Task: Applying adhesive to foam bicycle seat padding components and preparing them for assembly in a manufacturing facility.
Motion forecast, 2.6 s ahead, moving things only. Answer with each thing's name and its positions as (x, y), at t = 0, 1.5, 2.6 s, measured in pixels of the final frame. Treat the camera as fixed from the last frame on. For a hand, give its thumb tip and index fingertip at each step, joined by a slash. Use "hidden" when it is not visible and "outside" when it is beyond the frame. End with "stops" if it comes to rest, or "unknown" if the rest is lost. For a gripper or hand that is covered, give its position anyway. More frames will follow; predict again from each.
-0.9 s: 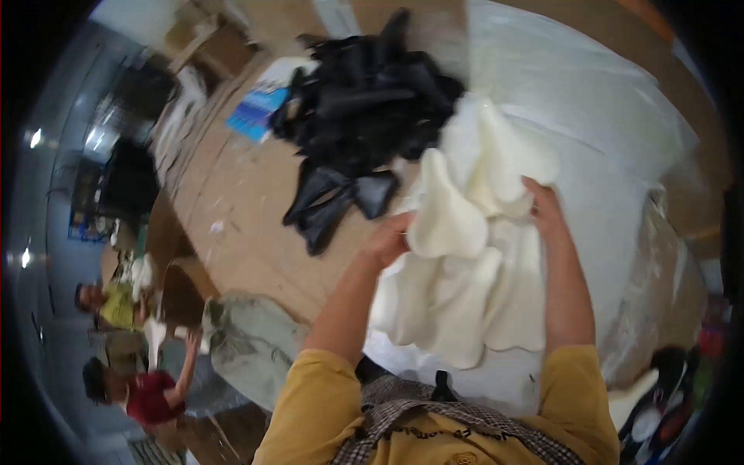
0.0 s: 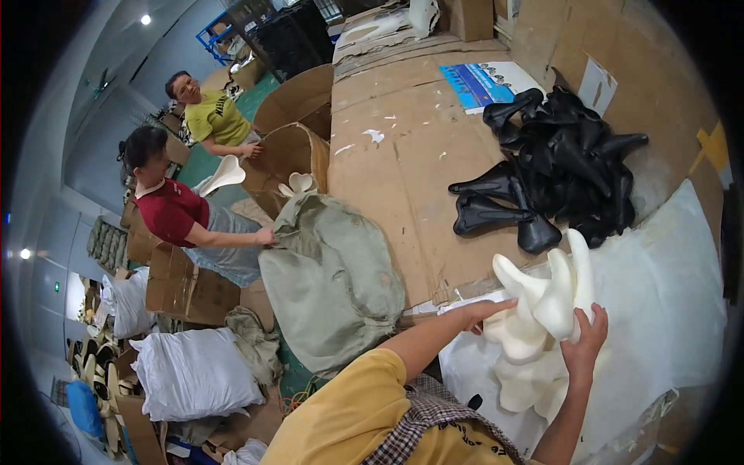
white foam saddle pad: (521, 385) (521, 385) (261, 203)
white foam saddle pad: (553, 398) (553, 398) (330, 181)
left hand: (516, 303)/(510, 313) (440, 279)/(445, 284) (225, 216)/(232, 210)
right hand: (569, 339)/(580, 314) (592, 389)/(600, 386) (373, 197)/(384, 178)

